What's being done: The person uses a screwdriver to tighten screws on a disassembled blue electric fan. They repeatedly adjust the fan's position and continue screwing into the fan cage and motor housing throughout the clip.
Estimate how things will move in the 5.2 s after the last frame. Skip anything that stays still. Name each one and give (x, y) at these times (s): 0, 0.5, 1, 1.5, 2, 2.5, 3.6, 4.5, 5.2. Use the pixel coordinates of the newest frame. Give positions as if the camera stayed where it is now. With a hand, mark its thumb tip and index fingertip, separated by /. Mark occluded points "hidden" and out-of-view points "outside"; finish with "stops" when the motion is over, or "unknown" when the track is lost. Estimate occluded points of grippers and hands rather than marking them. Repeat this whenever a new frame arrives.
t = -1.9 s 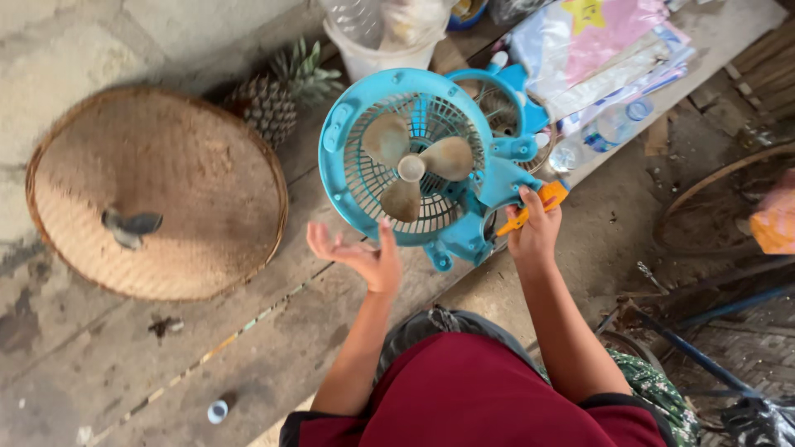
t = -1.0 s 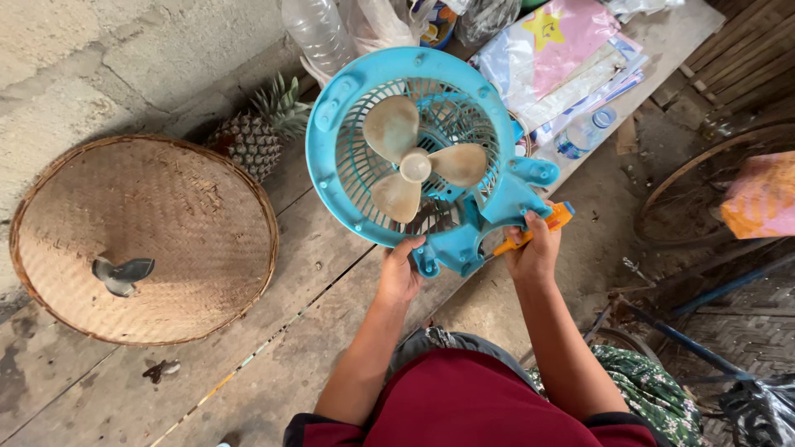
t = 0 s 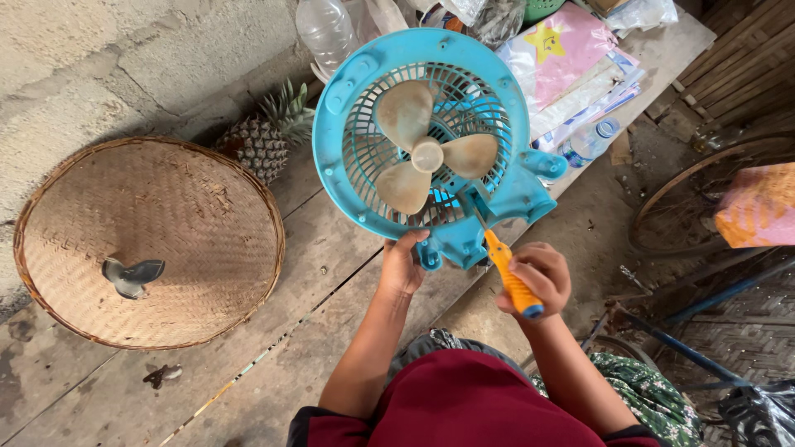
blue fan housing with blades: (426, 147) (436, 146) (458, 146) (454, 145) (450, 147) (453, 151) (458, 160) (429, 162) (417, 161)
orange screwdriver: (506, 267) (487, 260) (490, 260) (489, 264) (484, 265) (484, 265) (488, 239) (466, 217) (458, 214)
left hand: (424, 232)/(418, 218) (429, 235)/(421, 212) (440, 238)/(434, 212) (437, 238)/(437, 219) (434, 242)/(429, 215) (437, 246)/(421, 205) (432, 248)/(429, 234) (419, 242)/(398, 220) (412, 240)/(393, 221)
right hand: (494, 303)/(512, 266) (466, 286)/(491, 261) (462, 285)/(490, 263) (460, 287)/(490, 267) (456, 291)/(483, 269) (457, 290)/(484, 268) (469, 255)/(483, 228) (464, 230)/(477, 210) (462, 228)/(464, 201)

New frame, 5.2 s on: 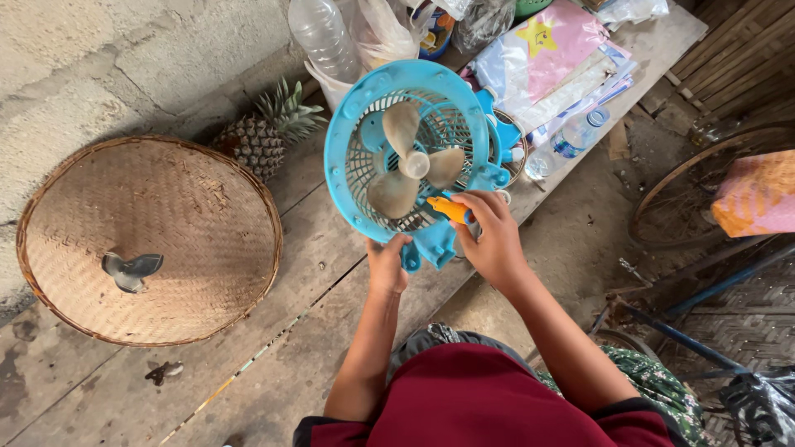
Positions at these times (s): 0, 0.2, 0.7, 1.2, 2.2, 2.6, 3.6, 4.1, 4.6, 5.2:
blue fan housing with blades: (411, 159) (411, 158) (414, 162) (398, 188) (362, 233) (357, 235) (363, 234) (365, 232) stops
orange screwdriver: (448, 209) (447, 208) (445, 212) (430, 226) (386, 249) (387, 255) (395, 250) (398, 252) (399, 248) (400, 242)
left hand: (407, 237)/(388, 219) (405, 235)/(393, 221) (407, 238)/(390, 220) (397, 259)/(377, 239) (372, 288)/(363, 280) (363, 282)/(317, 265) (402, 262)/(393, 228) (402, 264)/(394, 249) stops
right hand: (453, 222)/(454, 196) (450, 231)/(457, 202) (446, 223)/(450, 204) (439, 229)/(448, 217) (393, 254)/(380, 242) (402, 257)/(385, 255) (402, 253)/(384, 248) (405, 259)/(388, 252) (394, 265)/(388, 242) (397, 251)/(403, 240)

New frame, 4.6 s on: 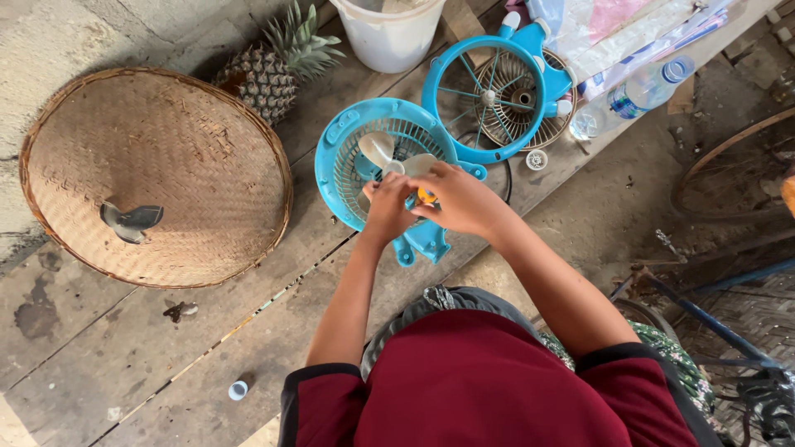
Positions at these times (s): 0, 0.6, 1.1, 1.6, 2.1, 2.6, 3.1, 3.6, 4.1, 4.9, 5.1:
right hand: (417, 213)/(413, 187) (422, 197)/(429, 185) (428, 195)/(419, 184) (432, 203)/(422, 199) (435, 199)/(416, 193) (423, 207)/(421, 184) (422, 199)/(425, 188) (434, 200)/(419, 198) (427, 210)/(415, 187) (438, 203)/(416, 204) (421, 201)/(426, 191)

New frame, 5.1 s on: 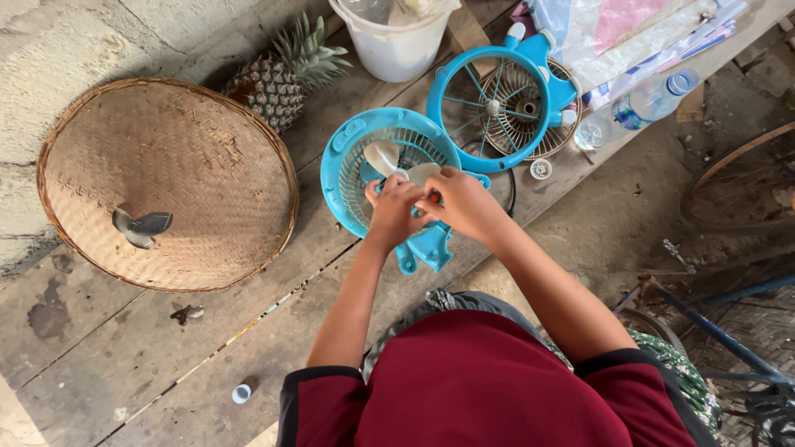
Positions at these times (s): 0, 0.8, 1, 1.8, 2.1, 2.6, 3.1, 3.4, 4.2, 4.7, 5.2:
right hand: (424, 206)/(428, 196) (428, 214)/(425, 195) (444, 209)/(423, 207) (437, 204)/(429, 191) (428, 212)/(432, 191) (423, 210)/(432, 195) (425, 211)/(429, 191) (433, 212)/(426, 186) (431, 212)/(423, 181) (425, 212)/(426, 174) (424, 208)/(425, 171)

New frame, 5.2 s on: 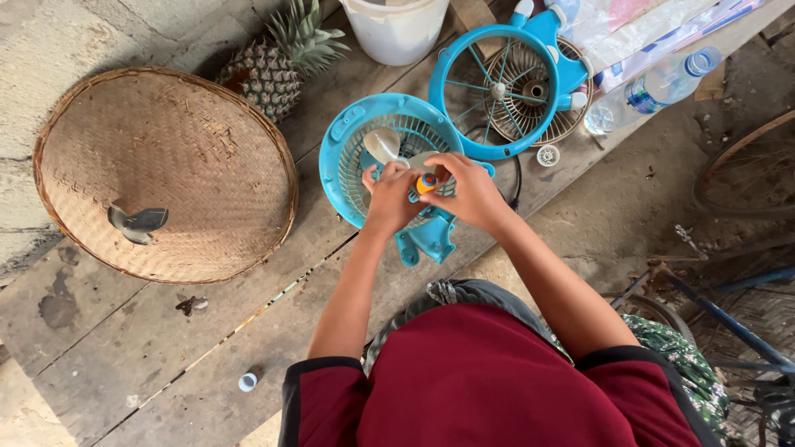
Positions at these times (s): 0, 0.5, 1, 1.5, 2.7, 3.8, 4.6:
orange screwdriver: (425, 185) (426, 180) (431, 184) (429, 181) (430, 180) (432, 179) (447, 168)
right hand: (424, 199)/(425, 161) (425, 193)/(422, 159) (436, 193)/(420, 153) (436, 189)/(424, 152) (434, 189)/(429, 144) (428, 193)/(430, 152) (447, 172)/(453, 146)

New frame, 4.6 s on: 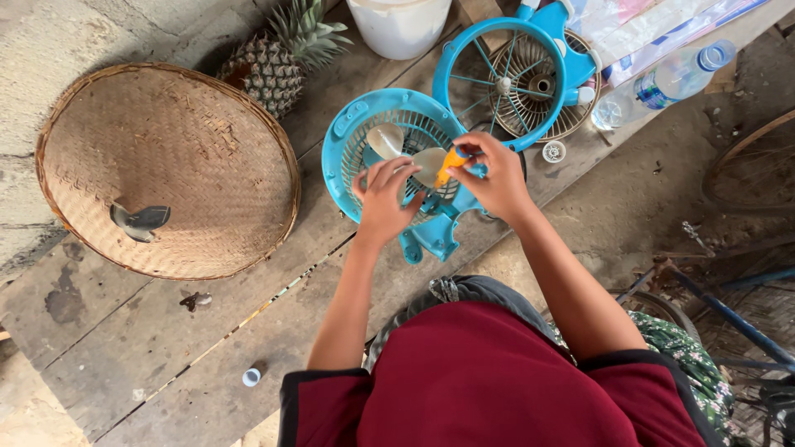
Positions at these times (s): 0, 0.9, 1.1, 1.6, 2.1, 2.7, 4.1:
blue fan housing with blades: (397, 164) (390, 182) (390, 182) (376, 192) (389, 167) (386, 213) (390, 216)
orange screwdriver: (450, 165) (503, 192) (491, 168) (489, 222) (440, 257) (460, 287) (509, 210)
left hand: (422, 197)/(418, 171) (398, 221)/(384, 201) (397, 221)/(384, 201) (381, 228)/(365, 211) (399, 204)/(374, 181) (374, 229)/(380, 209) (339, 272)/(355, 247)
right hand: (449, 169)/(455, 142) (472, 167)/(476, 162) (467, 183)/(492, 180) (454, 201)/(462, 191) (425, 251)/(430, 235) (413, 307)/(411, 302) (538, 180)/(539, 190)

